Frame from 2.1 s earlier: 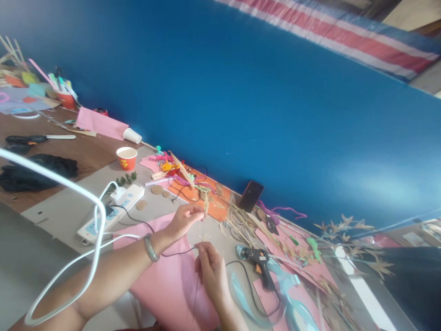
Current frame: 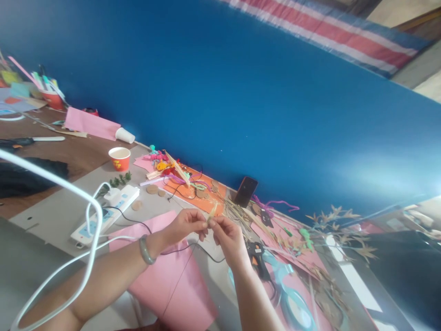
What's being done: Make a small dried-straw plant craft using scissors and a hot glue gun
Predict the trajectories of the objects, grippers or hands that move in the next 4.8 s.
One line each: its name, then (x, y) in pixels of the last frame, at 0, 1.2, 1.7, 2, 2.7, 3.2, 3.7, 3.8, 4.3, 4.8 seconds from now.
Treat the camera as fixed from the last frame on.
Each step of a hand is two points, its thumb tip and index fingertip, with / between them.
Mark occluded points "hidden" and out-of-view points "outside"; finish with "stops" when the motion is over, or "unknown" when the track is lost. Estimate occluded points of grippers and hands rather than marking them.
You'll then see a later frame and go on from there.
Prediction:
dried straw sprig on a thin stem: (209, 221) (216, 208) (212, 205) stops
left hand: (209, 225)/(204, 227) (219, 209)/(213, 211) (214, 207)/(208, 211) (211, 207)/(205, 212) stops
right hand: (210, 219)/(209, 225) (218, 207)/(215, 211) (214, 207)/(212, 208) stops

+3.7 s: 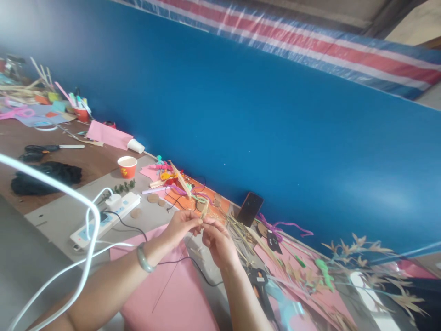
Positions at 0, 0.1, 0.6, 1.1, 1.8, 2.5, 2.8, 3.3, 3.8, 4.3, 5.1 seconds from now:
dried straw sprig on a thin stem: (203, 218) (203, 218) (203, 218) (204, 218) (209, 222) (207, 220) (207, 220) (207, 220) (209, 220) (208, 218) (192, 201)
left hand: (202, 220)/(199, 224) (202, 220)/(199, 224) (202, 220)/(200, 224) (203, 220)/(201, 225) (207, 227)/(203, 230) (207, 224)/(206, 230) (205, 225)/(203, 229) (205, 224)/(204, 230) (206, 223)/(208, 229) (205, 223)/(203, 224) (193, 207)/(191, 205)
right hand: (205, 223)/(205, 220) (205, 223)/(205, 220) (204, 224)/(205, 221) (206, 224)/(206, 220) (211, 219)/(211, 225) (210, 219)/(207, 224) (209, 220)/(207, 224) (209, 219)/(207, 224) (213, 218)/(211, 224) (213, 217)/(211, 220) (230, 246)/(227, 244)

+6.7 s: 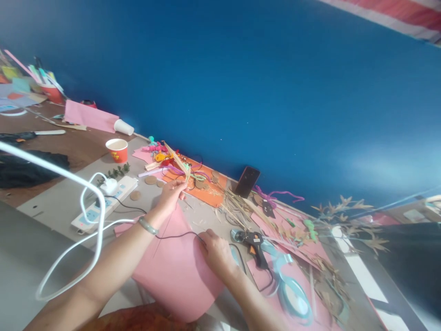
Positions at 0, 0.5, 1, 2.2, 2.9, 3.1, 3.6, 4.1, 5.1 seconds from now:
dried straw sprig on a thin stem: (187, 180) (175, 171) (180, 162) (188, 179) (191, 181) (191, 180) (192, 181) (194, 185) (202, 190)
large pink paper sheet: (174, 261) (161, 252) (137, 249) (147, 251) stops
left hand: (188, 183)/(186, 184) (176, 171)/(173, 172) (182, 164)/(179, 167) (188, 182)/(186, 183) (192, 183)/(189, 185) (191, 183)/(189, 185) (192, 185)/(190, 187) (195, 188)/(193, 189) (201, 195)/(200, 195)
right hand: (204, 240)/(200, 240) (162, 300)/(162, 256) (144, 300)/(141, 251) (219, 228)/(216, 221) (228, 217)/(226, 217) (228, 213)/(226, 216) (216, 209)/(215, 213) (208, 224)/(207, 223) (219, 218)/(220, 222)

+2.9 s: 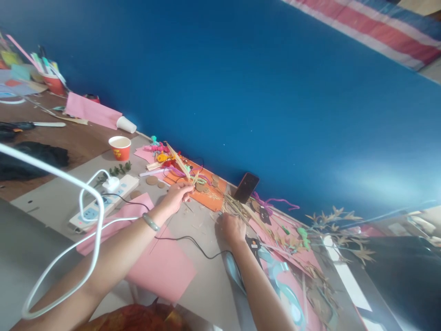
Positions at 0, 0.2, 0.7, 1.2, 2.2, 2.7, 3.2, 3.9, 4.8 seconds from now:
dried straw sprig on a thin stem: (194, 184) (194, 183) (194, 184) (196, 188) (204, 194) (207, 194) (208, 196) (207, 193) (207, 192)
small thin straw strip: hidden hidden hidden hidden (220, 223) (217, 206) (214, 199) (210, 199) (209, 198)
left hand: (194, 186)/(192, 188) (194, 186)/(192, 188) (194, 188)/(192, 189) (197, 191)/(195, 192) (204, 198)/(202, 199) (206, 200)/(205, 201) (208, 200)/(205, 204) (206, 198)/(204, 200) (206, 198)/(204, 199)
right hand: (227, 222)/(225, 222) (227, 218)/(225, 220) (217, 213)/(215, 217) (208, 227)/(206, 227) (220, 222)/(221, 227) (219, 205)/(221, 209) (215, 196)/(220, 200) (211, 196)/(215, 200) (211, 195)/(213, 198)

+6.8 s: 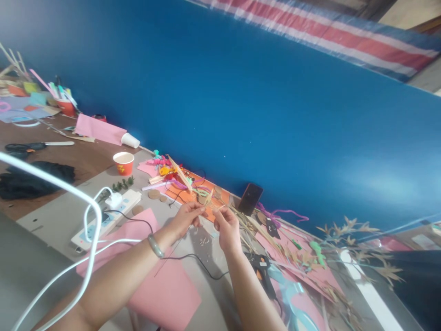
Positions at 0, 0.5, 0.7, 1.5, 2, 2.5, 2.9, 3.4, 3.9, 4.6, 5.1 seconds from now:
small thin straw strip: (216, 211) (213, 214) (213, 214) (213, 215) (212, 213) (213, 214) (215, 213) (224, 213) (220, 210) (216, 200) (216, 201)
left hand: (205, 208)/(204, 211) (210, 214)/(206, 215) (211, 215)/(206, 217) (209, 214)/(204, 216) (203, 209)/(204, 214) (210, 214)/(203, 217) (209, 215)/(203, 216) (209, 216)/(204, 217) (206, 206)/(208, 217) (207, 206)/(210, 219) (205, 205)/(206, 215)
right hand: (214, 208)/(218, 215) (214, 209)/(217, 214) (214, 209)/(215, 215) (213, 212)/(215, 217) (215, 209)/(215, 218) (214, 211)/(215, 218) (221, 208)/(221, 216) (226, 214)/(225, 209) (224, 215)/(223, 219) (215, 201)/(215, 206) (213, 202)/(214, 207)

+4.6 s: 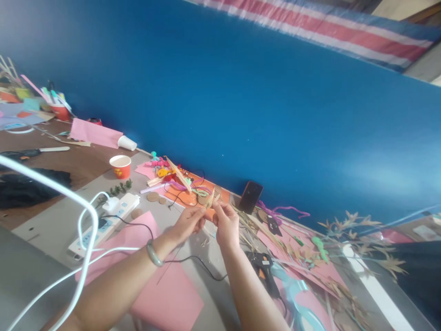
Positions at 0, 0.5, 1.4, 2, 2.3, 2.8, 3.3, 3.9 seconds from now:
dried straw sprig on a thin stem: (208, 205) (208, 204) (195, 200) (208, 216) (210, 215) stops
left hand: (206, 207)/(210, 220) (204, 206)/(206, 216) (196, 203)/(194, 206) (211, 218)/(208, 222) (212, 221)/(210, 225) (213, 220)/(210, 228) (213, 220)/(209, 219) (211, 219)/(207, 216)
right hand: (215, 201)/(215, 206) (213, 203)/(214, 207) (222, 241)/(223, 244) (224, 234)/(225, 235) (220, 216)/(221, 218) (215, 214)/(217, 215) stops

